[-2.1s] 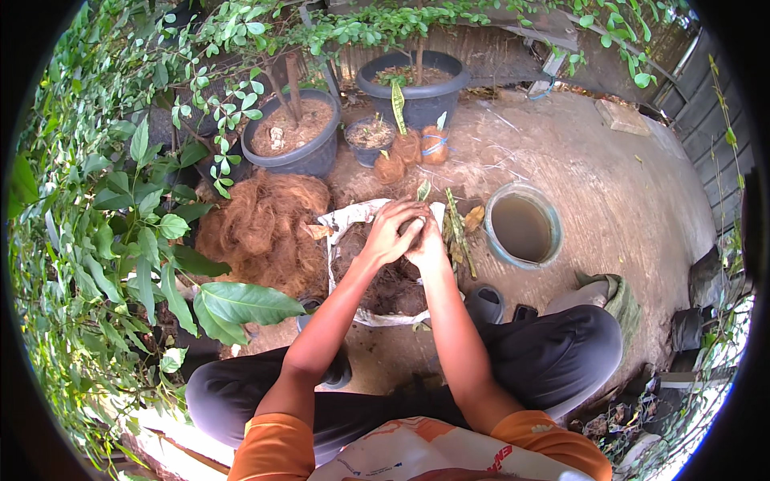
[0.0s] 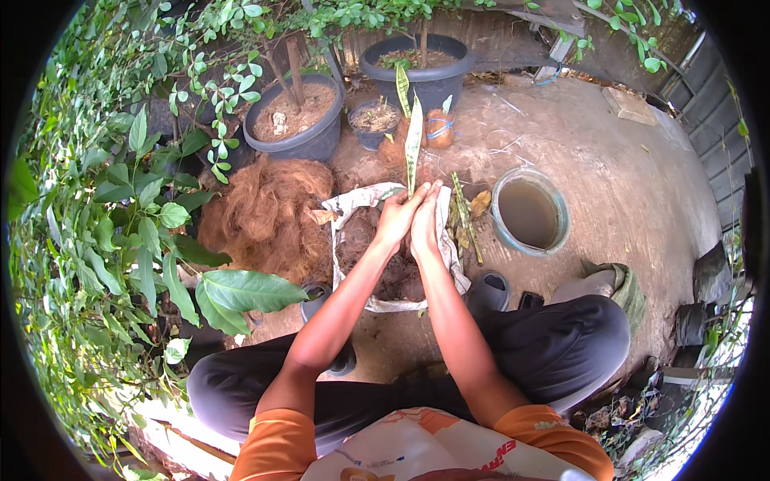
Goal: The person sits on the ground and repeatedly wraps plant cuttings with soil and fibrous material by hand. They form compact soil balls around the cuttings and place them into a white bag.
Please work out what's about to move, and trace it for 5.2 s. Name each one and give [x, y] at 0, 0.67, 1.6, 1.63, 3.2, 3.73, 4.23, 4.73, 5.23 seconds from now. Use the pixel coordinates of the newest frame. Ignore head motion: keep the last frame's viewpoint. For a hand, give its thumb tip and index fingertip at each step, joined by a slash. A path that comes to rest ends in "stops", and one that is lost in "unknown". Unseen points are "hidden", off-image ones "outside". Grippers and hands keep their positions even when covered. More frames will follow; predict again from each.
snake plant cutting with soil ball: [410, 198] [390, 202] [389, 205] [390, 205] [396, 212] [389, 209] [390, 207] [325, 188] [327, 188]
left hand: [420, 185]/[423, 192] [382, 169]/[394, 184] [384, 169]/[390, 184] [384, 170]/[393, 184] [402, 196]/[405, 195] [392, 193]/[395, 193] [382, 184]/[392, 192] [317, 155]/[333, 162] [316, 158]/[333, 162]
right hand: [435, 184]/[426, 177] [417, 176]/[411, 171] [404, 180]/[411, 174] [404, 180]/[409, 173] [415, 187]/[401, 190] [405, 178]/[392, 185] [406, 180]/[393, 188] [406, 204]/[410, 202] [393, 215]/[397, 196]

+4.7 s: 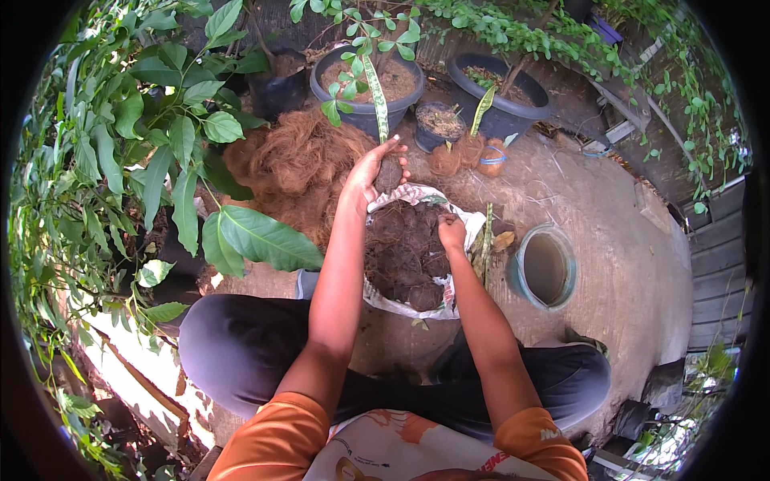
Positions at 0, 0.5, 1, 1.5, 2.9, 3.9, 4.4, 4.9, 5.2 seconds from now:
snake plant cutting with soil ball: [387, 172] [389, 173] [390, 178] [390, 179] [399, 188] [404, 195] [404, 200] [408, 204] [409, 206]
left hand: [397, 137]/[405, 150] [392, 139]/[404, 150] [392, 144]/[404, 154] [391, 147]/[403, 154] [388, 150]/[417, 162] [397, 157]/[422, 169] [392, 159]/[422, 173] [400, 163]/[426, 175] [404, 164]/[429, 178]
right hand: [440, 216]/[443, 216] [424, 221]/[435, 206] [433, 238]/[439, 222] [434, 251]/[446, 228] [430, 233]/[439, 228] [421, 230]/[427, 223] [419, 241]/[426, 227] [439, 194]/[443, 187] [427, 190]/[429, 182]

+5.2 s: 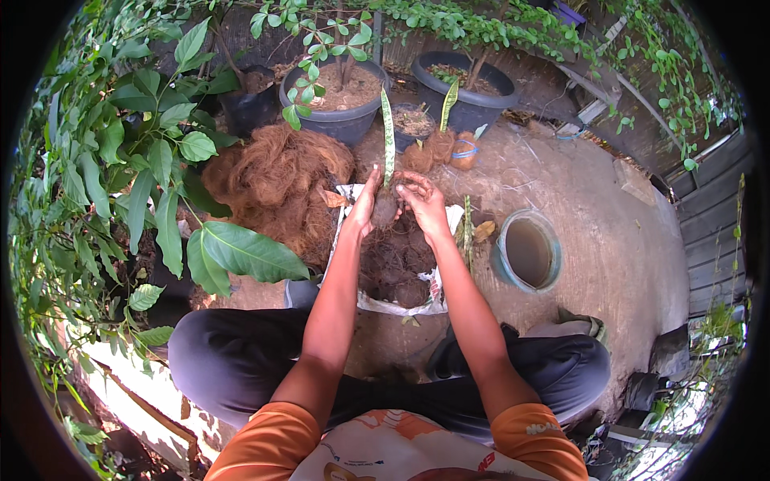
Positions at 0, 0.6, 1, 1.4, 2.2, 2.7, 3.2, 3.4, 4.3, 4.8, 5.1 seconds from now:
snake plant cutting with soil ball: [385, 206] [392, 202] [392, 203] [414, 206] [418, 206] [413, 203] [414, 194] [416, 195] [435, 206] [426, 210] [426, 211]
left hand: [376, 166]/[402, 177] [384, 160]/[390, 169] [385, 168]/[398, 181] [410, 174]/[386, 176] [420, 189]/[403, 172] [425, 198]/[430, 190] [422, 184]/[427, 182] [426, 186]/[432, 181] [453, 211]/[455, 204] [444, 215]/[445, 211] [442, 212]/[445, 210]
right hand: [401, 188]/[402, 181] [404, 186]/[400, 178] [397, 194]/[396, 188] [424, 191]/[412, 184] [432, 191]/[417, 185] [432, 193]/[420, 185] [430, 185]/[417, 175] [435, 184]/[418, 174] [456, 200]/[445, 192] [444, 209]/[436, 199] [441, 208]/[434, 198]

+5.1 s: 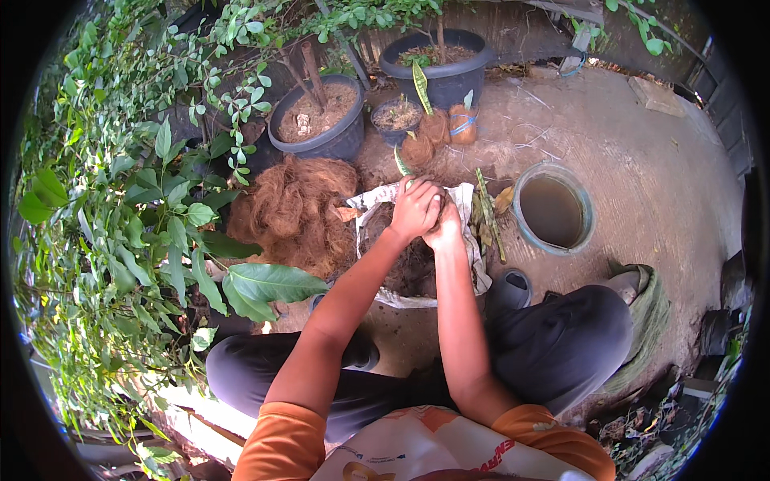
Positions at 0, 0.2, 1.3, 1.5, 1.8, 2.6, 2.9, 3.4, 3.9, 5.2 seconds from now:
snake plant cutting with soil ball: [423, 201] [424, 200] [437, 187] [429, 189] [430, 194] [427, 198] [433, 202] [484, 192] [497, 196] [459, 194]
left hand: [436, 198]/[439, 194] [439, 196]/[441, 194] [418, 202]/[429, 164] [419, 221]/[438, 175] [434, 227]/[450, 190] [435, 218]/[444, 189] [449, 206]/[454, 196] [428, 166]/[421, 159] [421, 262]/[420, 239] [426, 152]/[416, 145]
right hand: [441, 192]/[431, 185] [440, 188]/[430, 183] [455, 179]/[443, 169] [449, 180]/[435, 169] [451, 186]/[436, 178] [447, 187]/[434, 178] [454, 188]/[439, 179] [502, 180]/[491, 174] [511, 186]/[502, 182] [472, 181]/[462, 171]

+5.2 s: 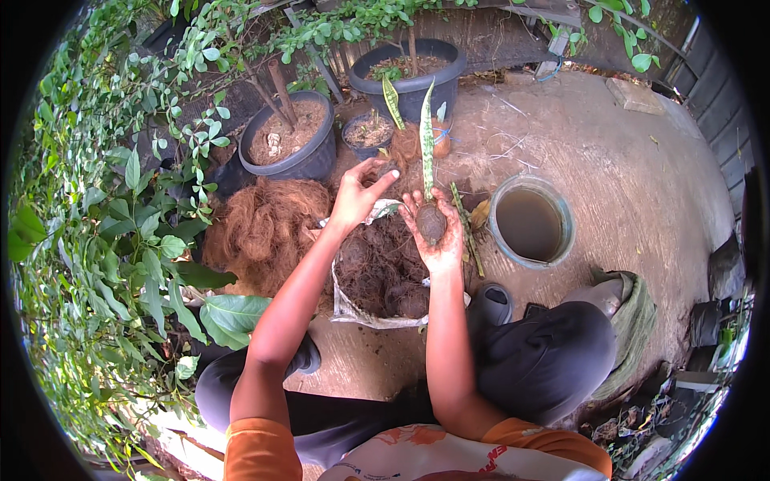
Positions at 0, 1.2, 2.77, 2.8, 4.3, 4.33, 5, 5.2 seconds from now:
snake plant cutting with soil ball: [431, 218] [430, 211] [413, 228] [413, 227] [400, 205] [400, 206] [389, 211] [372, 206]
left hand: [395, 176]/[384, 168] [425, 220]/[423, 202] [423, 247]/[422, 222] [423, 247]/[422, 221] [401, 176]/[404, 182] [406, 179]/[404, 182] [386, 177]/[397, 189] [370, 169]/[381, 182]
right hand: [443, 203]/[433, 192] [445, 199]/[432, 185] [431, 214]/[414, 203] [430, 214]/[413, 203] [417, 197]/[399, 183] [421, 197]/[399, 181] [432, 190]/[403, 179] [422, 192]/[402, 191]

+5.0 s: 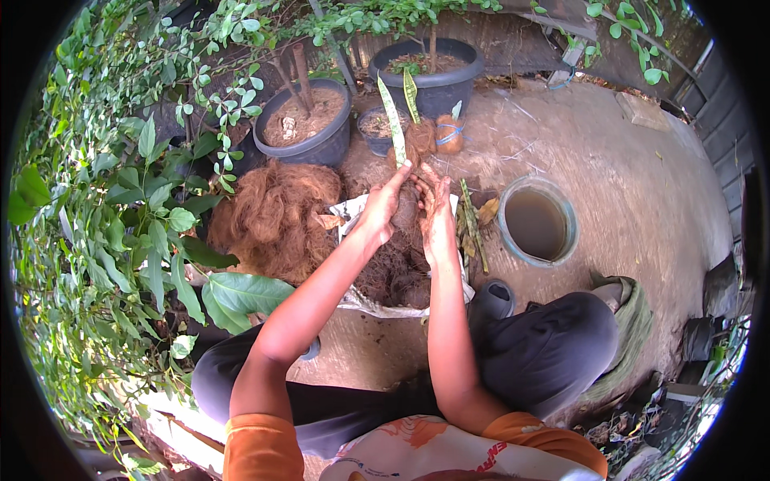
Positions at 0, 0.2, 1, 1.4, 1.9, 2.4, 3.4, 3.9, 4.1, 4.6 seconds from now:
snake plant cutting with soil ball: [405, 198] [389, 192] [351, 170] [382, 205] [395, 214] [396, 214] [413, 211] [412, 217] [412, 218] [422, 207]
left hand: [405, 165]/[413, 178] [390, 156]/[399, 170] [341, 135]/[362, 146] [381, 157]/[402, 181] [391, 164]/[383, 181] [377, 165]/[379, 180] [430, 227]/[429, 208] [436, 235]/[438, 204] [429, 232]/[432, 209] [428, 223]/[421, 175]
right hand: [449, 180]/[421, 168] [439, 182]/[417, 181] [400, 214]/[400, 200] [406, 192]/[402, 177] [401, 195]/[396, 191] [405, 197]/[398, 193] [431, 193]/[404, 180] [436, 203]/[418, 189] [429, 203]/[412, 192] [443, 189]/[433, 175]

